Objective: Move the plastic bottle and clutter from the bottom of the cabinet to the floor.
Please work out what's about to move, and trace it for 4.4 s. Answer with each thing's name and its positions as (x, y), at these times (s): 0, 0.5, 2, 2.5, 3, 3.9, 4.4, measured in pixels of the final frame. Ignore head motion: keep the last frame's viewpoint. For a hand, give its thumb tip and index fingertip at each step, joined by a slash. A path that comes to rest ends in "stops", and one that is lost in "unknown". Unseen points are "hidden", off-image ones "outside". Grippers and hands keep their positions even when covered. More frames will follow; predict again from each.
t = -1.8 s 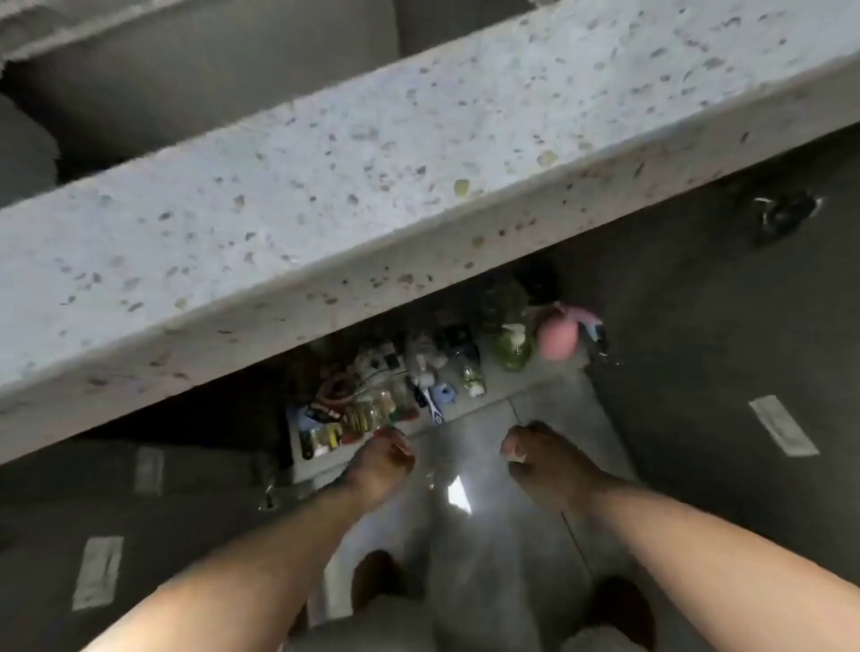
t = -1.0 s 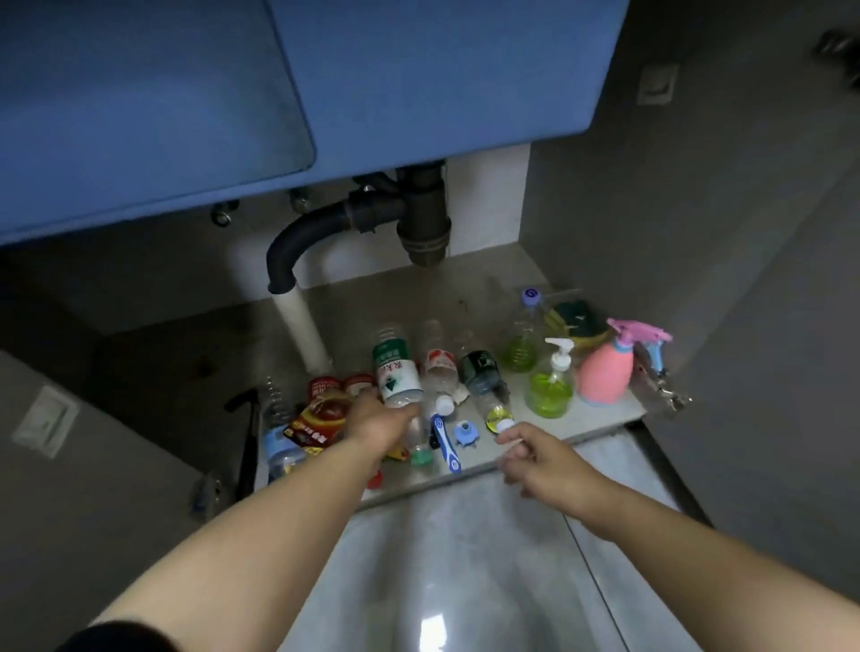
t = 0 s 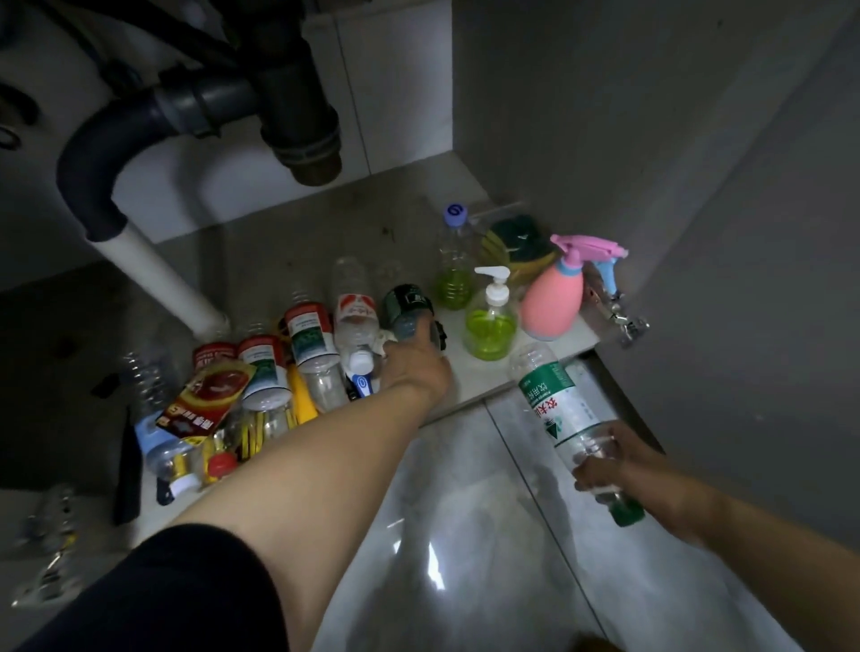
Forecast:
green-capped bottle with green and white label: (566, 419) (597, 465) (604, 396) stops
clear bottle with dark green label: (410, 312) (478, 416) (576, 418) stops
white-capped bottle with red and white label: (355, 313) (355, 313) (355, 313) (355, 313) (349, 311) (565, 474) (553, 441)
red-capped bottle with red landscape label: (316, 347) (316, 347) (316, 347) (325, 345) (326, 339) (490, 481) (512, 445)
left hand: (441, 353)/(424, 310) (505, 495)/(464, 417) (458, 414)/(468, 414) (314, 340)/(294, 310) (334, 331)/(289, 288) (506, 500)/(497, 448) (527, 458)/(494, 431)
right hand: (577, 482)/(582, 444) (592, 503)/(628, 493) (543, 486)/(534, 477) (365, 359)/(394, 338) (343, 318)/(378, 315) (565, 513)/(589, 476) (571, 487)/(567, 440)

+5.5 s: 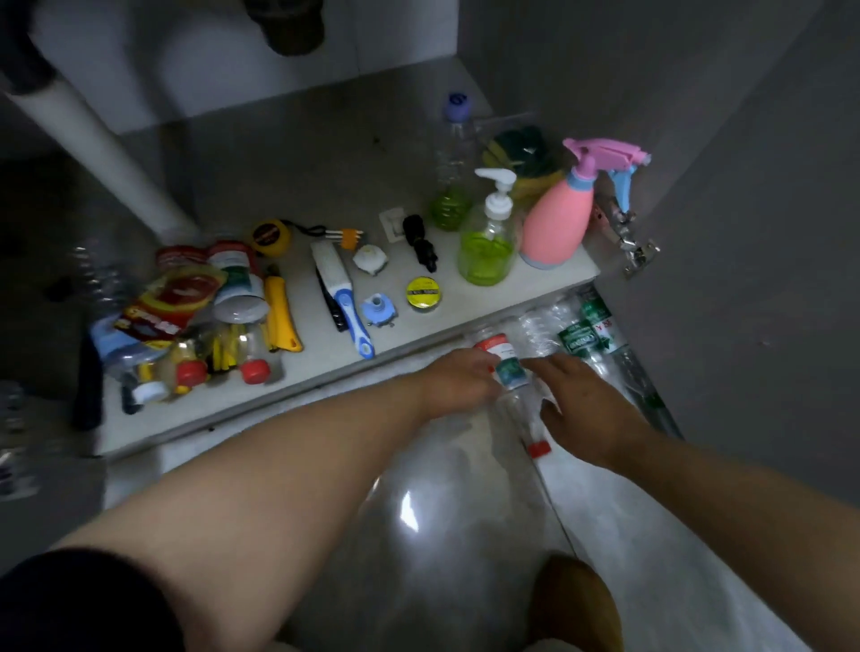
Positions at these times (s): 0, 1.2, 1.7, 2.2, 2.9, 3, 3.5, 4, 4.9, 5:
white-capped bottle with red and white label: (544, 343) (560, 381) (560, 381) (560, 381) (560, 381) (560, 381) hidden hidden hidden hidden
red-capped bottle with red landscape label: (509, 376) hidden (504, 368) (504, 368) (504, 368) (504, 368) (509, 372) (513, 372) (488, 357) (488, 357)
red-capped bottle with red landscape label: (239, 296) (251, 280) (494, 289) (620, 377) (581, 341) (582, 337) (587, 343) (584, 343) (576, 344) (576, 344)
clear bottle with light blue label: (116, 333) (125, 321) (265, 338) (552, 465) (540, 404) (542, 402) (555, 378) (535, 378) stops
red-capped bottle with red and white label: (185, 309) (185, 309) (185, 309) (185, 309) (185, 309) (185, 309) (185, 309) (185, 309) (178, 288) (193, 291)
left hand: (498, 386)/(508, 367) (134, 296)/(119, 296) (311, 321)/(303, 313) (557, 417)/(520, 427) (544, 383)/(520, 382) (542, 382)/(520, 382) (515, 389)/(511, 363) (523, 398)/(526, 370) (221, 281)/(193, 264) (223, 293)/(158, 271)
right hand: (545, 405)/(523, 361) (237, 317)/(283, 307) (516, 374)/(536, 348) (618, 438)/(666, 410) (589, 385)/(623, 362) (552, 389)/(578, 362) (545, 407)/(575, 370) (536, 417)/(573, 370) (332, 330)/(334, 319) (301, 314)/(317, 300)

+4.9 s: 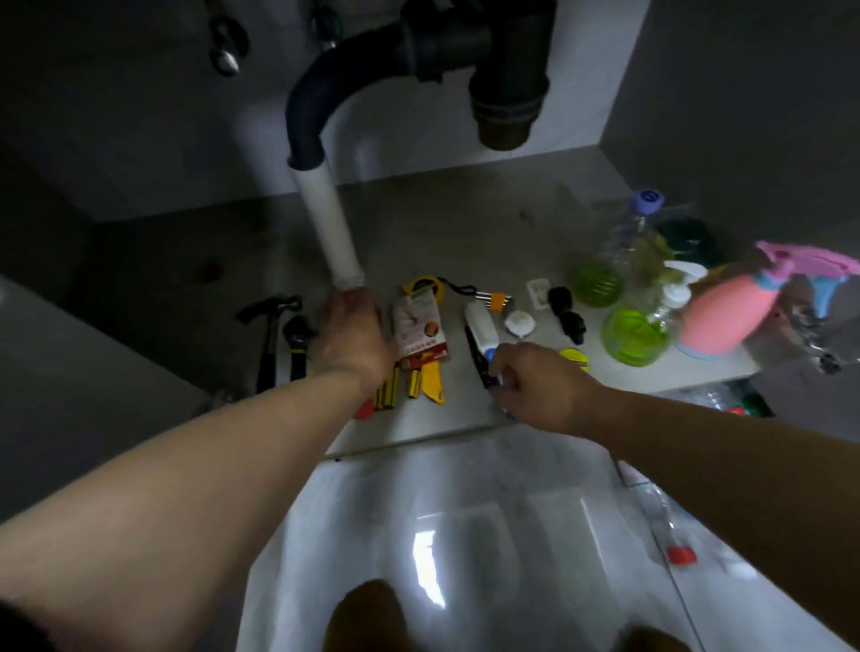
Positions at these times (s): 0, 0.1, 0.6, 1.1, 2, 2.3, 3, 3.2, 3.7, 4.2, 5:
red-capped bottle with red landscape label: (726, 403) (726, 403) (726, 403) (726, 403) (726, 403) (726, 403) (726, 403) (726, 403) (726, 403) (726, 403) (753, 443)
red-capped bottle with red and white label: (356, 329) (359, 332) (454, 315) (616, 375) (612, 465) (598, 450) (595, 461) (591, 465) (609, 463) (606, 467) (603, 460)
red and yellow snack packet: (419, 328) (419, 328) (419, 328) (416, 313) (575, 416) (580, 477) (642, 489) (646, 487) (658, 459) (649, 450) (640, 468)
left hand: (400, 330)/(377, 311) (392, 339)/(337, 311) (467, 320)/(457, 315) (454, 361)/(444, 318) (565, 409)/(571, 396) (568, 470)/(572, 460) (623, 530)/(612, 492) (612, 523)/(595, 477) (614, 512)/(609, 474) (619, 510)/(603, 461) (621, 510)/(607, 461)
right hand: (499, 391)/(500, 381) (464, 370)/(475, 358) (436, 353)/(458, 311) (613, 422)/(629, 381) (600, 507)/(639, 463) (617, 505)/(638, 452) (661, 501)/(658, 488) (677, 495)/(675, 490) (696, 500)/(699, 474) (675, 509)/(668, 456) (698, 512)/(731, 447)

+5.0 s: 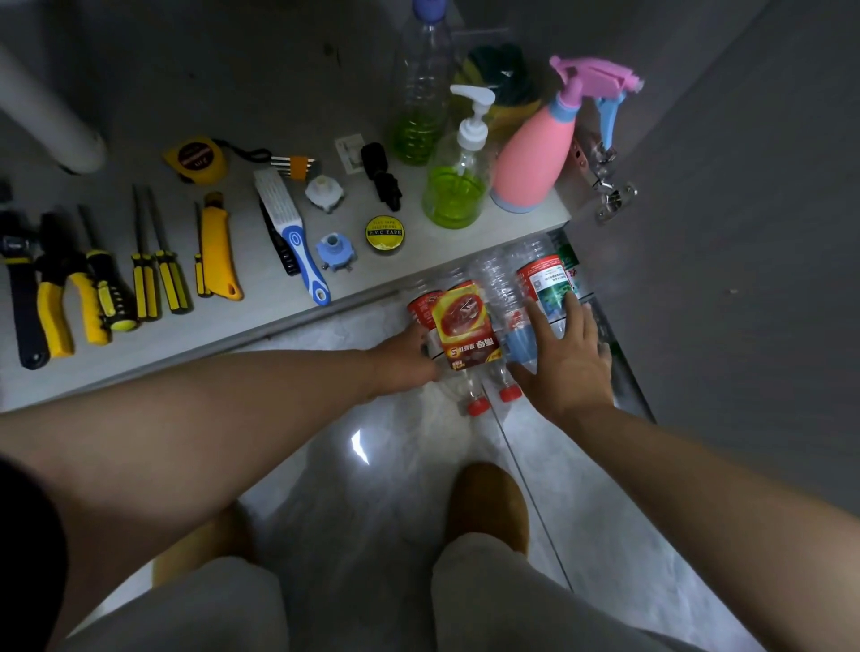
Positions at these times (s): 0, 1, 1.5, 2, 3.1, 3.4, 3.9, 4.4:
pink spray bottle: (536, 153) (536, 153) (535, 170) (461, 279) (431, 345) (444, 391) (500, 425) (566, 443)
pump bottle of green soap: (457, 179) (457, 179) (457, 179) (457, 179) (651, 382) (628, 429) (600, 408) (601, 412)
left hand: (442, 373)/(435, 330) (352, 312)/(376, 297) (378, 267)/(401, 259) (533, 314)/(510, 188) (543, 315)/(525, 302) (531, 371)/(524, 351) (566, 426)/(566, 389) (599, 472)/(593, 401)
right hand: (506, 360)/(535, 296) (437, 290)/(426, 250) (585, 118)/(583, 85) (528, 156)/(531, 184) (734, 349)/(753, 366) (699, 450)/(680, 442) (668, 435)/(668, 401) (670, 460)/(655, 452)

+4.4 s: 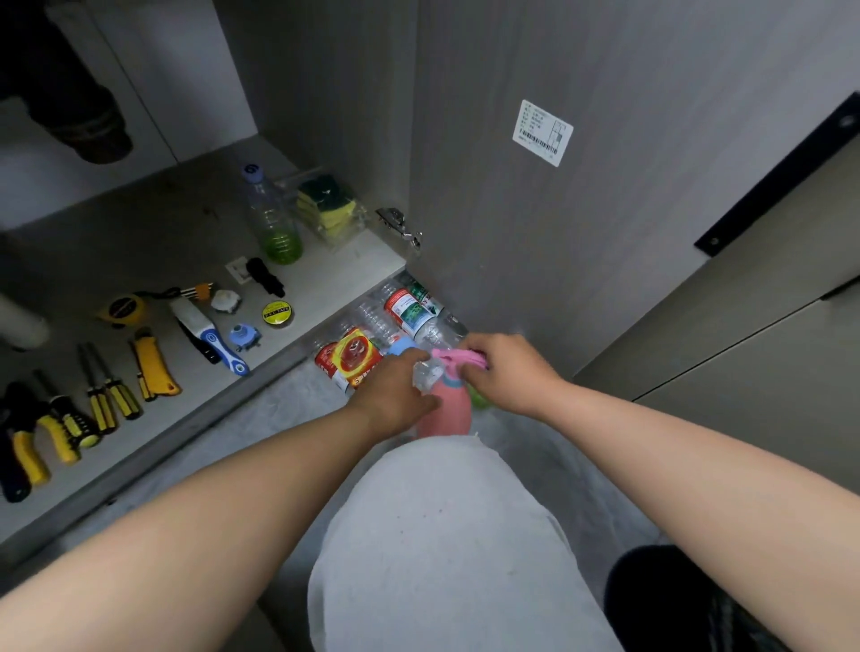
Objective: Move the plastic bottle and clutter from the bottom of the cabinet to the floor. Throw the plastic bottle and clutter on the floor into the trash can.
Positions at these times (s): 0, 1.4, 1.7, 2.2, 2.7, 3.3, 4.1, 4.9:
blue-capped bottle of green liquid: (270, 218) (269, 216) (273, 229) (439, 320) (524, 417) (510, 408) stops
bagged green and yellow sponges: (327, 207) (327, 207) (327, 207) (327, 207) (327, 207) (327, 207) (315, 201) (280, 225)
left hand: (438, 394)/(427, 357) (248, 299)/(248, 285) (286, 289)/(234, 232) (457, 363)/(439, 304) (418, 409)/(433, 389) (355, 364)/(366, 347) (222, 280)/(228, 272) (306, 227)/(236, 207)
right hand: (466, 367)/(461, 367) (242, 188)/(238, 159) (261, 187)/(265, 177) (426, 339)/(434, 300) (516, 430)/(535, 398) (479, 440)/(486, 451) (314, 192)/(324, 210) (313, 276)/(311, 277)

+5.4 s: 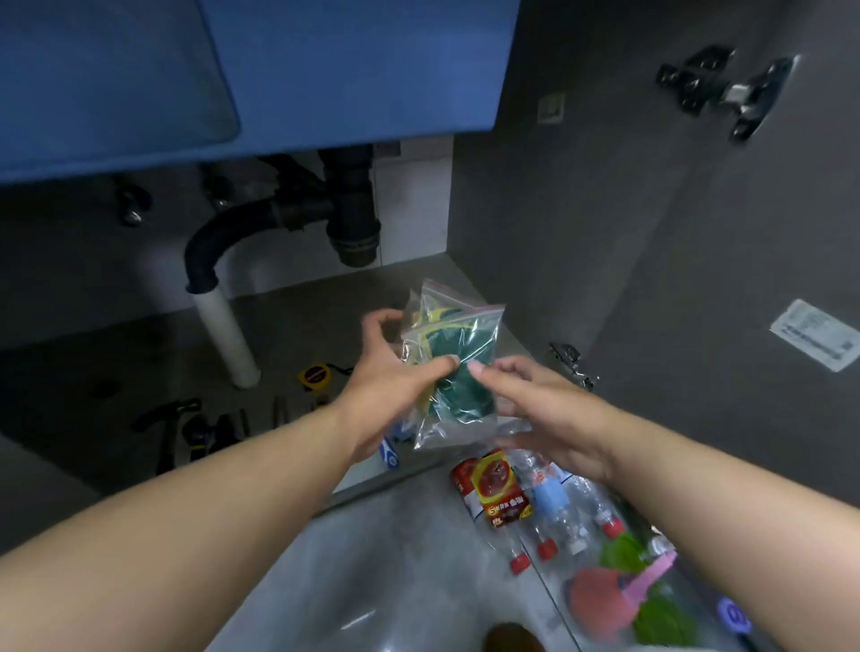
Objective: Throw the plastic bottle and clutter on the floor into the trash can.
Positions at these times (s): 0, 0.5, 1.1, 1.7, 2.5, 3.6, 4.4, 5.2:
bagged green and yellow sponges: (454, 366) (426, 366) (448, 363) (434, 378) (443, 497) (439, 517) stops
yellow PVC tape roll: (435, 415) (435, 415) (435, 415) (435, 415) (435, 415) (435, 417) (426, 403) (436, 447)
small black nozzle: (429, 376) (429, 376) (429, 376) (429, 376) (429, 376) (429, 376) (429, 376) (479, 416)
left hand: (459, 358)/(408, 310) (405, 345)/(403, 342) (421, 358)/(419, 355) (462, 374)/(421, 356) (457, 506)/(428, 508) (355, 455)/(355, 445) (415, 399)/(413, 390) (430, 437)/(434, 432)
right hand: (466, 366)/(477, 372) (473, 351)/(471, 368) (471, 358)/(477, 353) (447, 374)/(461, 360) (476, 460)/(477, 455) (440, 447)/(438, 421) (410, 416)/(422, 381) (472, 415)/(489, 408)

